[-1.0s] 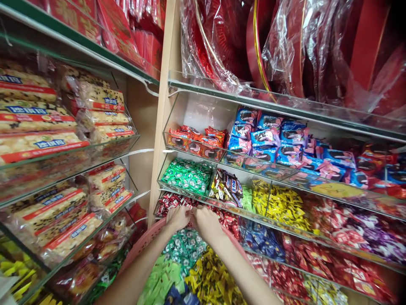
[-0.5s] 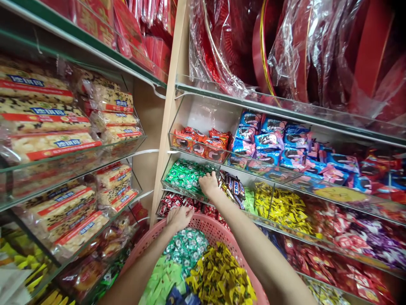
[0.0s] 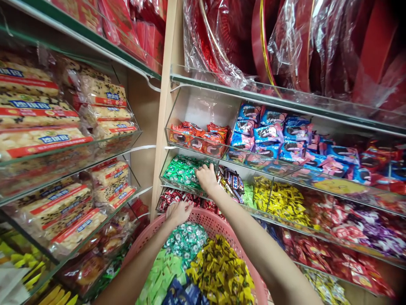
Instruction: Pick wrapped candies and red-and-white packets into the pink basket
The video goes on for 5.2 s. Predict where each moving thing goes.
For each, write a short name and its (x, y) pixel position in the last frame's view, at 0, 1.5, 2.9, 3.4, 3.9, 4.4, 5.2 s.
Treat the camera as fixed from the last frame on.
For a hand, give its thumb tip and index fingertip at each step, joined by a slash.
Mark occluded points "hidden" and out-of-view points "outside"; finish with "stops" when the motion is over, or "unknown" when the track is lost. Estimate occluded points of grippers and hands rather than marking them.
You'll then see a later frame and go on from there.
green wrapped candy: hidden hidden hidden hidden (193, 183) (194, 216) hidden
right hand: (200, 174)/(197, 175) (191, 240)/(188, 238) (192, 183)/(185, 179) (189, 185)/(184, 180) (192, 187)/(190, 179) (195, 220)/(191, 210) (182, 240)/(180, 228)

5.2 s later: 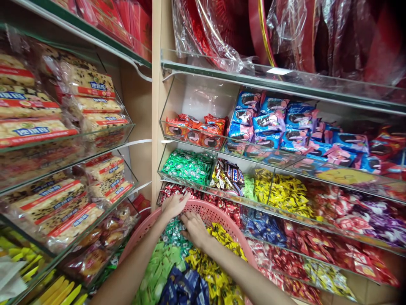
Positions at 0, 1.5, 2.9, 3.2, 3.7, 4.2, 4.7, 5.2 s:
right hand: (182, 233)/(180, 221) (183, 174)/(186, 173) (171, 236)/(169, 225) (175, 225)/(174, 217) (186, 168)/(190, 168) (184, 173)/(187, 170) (190, 202)/(185, 188) (198, 224)/(189, 212)

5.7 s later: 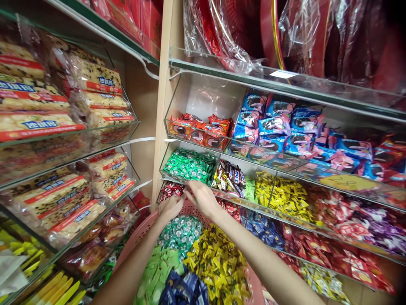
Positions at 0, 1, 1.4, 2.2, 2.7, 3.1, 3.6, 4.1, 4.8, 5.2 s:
green wrapped candy: hidden (192, 167) (187, 208) hidden hidden hidden hidden hidden hidden hidden
right hand: (187, 192)/(184, 186) (189, 166)/(189, 169) (189, 204)/(189, 208) (177, 231)/(178, 227) (174, 232)/(166, 228) (173, 229)/(168, 223) (199, 180)/(195, 180) (202, 177)/(196, 177) (194, 195)/(190, 194) (190, 238)/(185, 239)

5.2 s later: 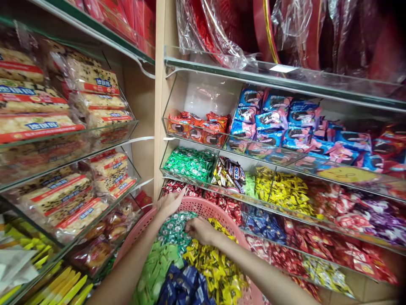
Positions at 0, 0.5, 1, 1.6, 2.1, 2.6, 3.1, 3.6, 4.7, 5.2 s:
green wrapped candy: hidden hidden hidden hidden (187, 184) (193, 214) hidden hidden hidden hidden
right hand: (192, 234)/(186, 235) (190, 216)/(189, 217) (198, 168)/(195, 168) (197, 169)/(194, 166) (190, 184)/(190, 182) (192, 211)/(196, 207) (190, 209)/(192, 208) (188, 181)/(192, 183) (189, 175)/(187, 169) (186, 217)/(182, 207)

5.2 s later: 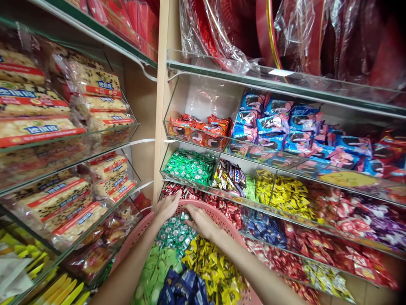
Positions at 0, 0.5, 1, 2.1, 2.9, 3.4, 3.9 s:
green wrapped candy: hidden hidden hidden (189, 171) (182, 217) hidden hidden
right hand: (186, 221)/(182, 211) (175, 225)/(173, 218) (179, 214)/(184, 211) (191, 170)/(192, 174) (184, 221)/(181, 220) (187, 209)/(186, 212) (187, 171)/(191, 171)

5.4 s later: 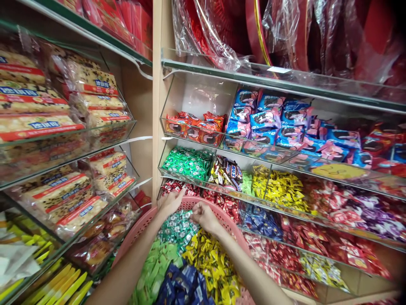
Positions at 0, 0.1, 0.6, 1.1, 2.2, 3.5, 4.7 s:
pink plastic basket: (184, 258) (184, 257) (182, 254) (183, 254) (185, 253) (179, 241) (188, 251)
right hand: (189, 215)/(194, 210) (186, 214)/(191, 210) (187, 199)/(190, 201) (195, 168)/(191, 169) (190, 211)/(191, 211) (192, 163)/(192, 160) (197, 211)/(195, 206)

